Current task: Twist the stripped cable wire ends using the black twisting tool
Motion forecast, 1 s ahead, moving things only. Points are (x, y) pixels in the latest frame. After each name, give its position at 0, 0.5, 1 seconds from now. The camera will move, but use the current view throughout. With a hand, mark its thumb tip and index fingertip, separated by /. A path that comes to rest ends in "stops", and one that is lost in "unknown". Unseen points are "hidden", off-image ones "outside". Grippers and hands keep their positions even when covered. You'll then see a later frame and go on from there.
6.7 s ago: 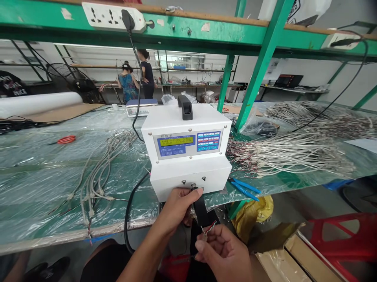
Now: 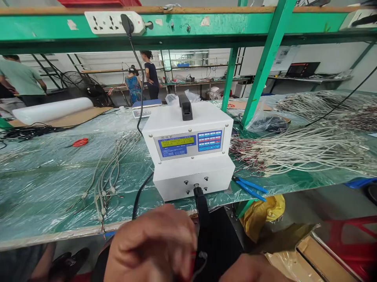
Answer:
grey cable with stripped wire ends: (199, 262) (205, 240) (206, 236)
left hand: (161, 226)/(176, 215) (206, 189)/(195, 204) (205, 190)/(201, 207)

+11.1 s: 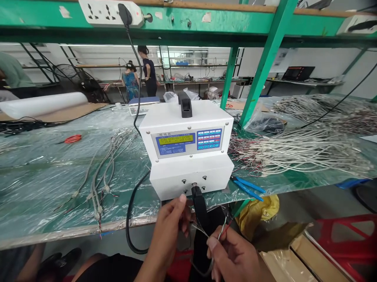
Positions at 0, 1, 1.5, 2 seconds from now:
grey cable with stripped wire ends: (212, 243) (208, 236) (206, 241) (211, 257)
left hand: (185, 195)/(186, 212) (196, 188)/(190, 209) (179, 230)/(186, 255) (189, 235)/(193, 262)

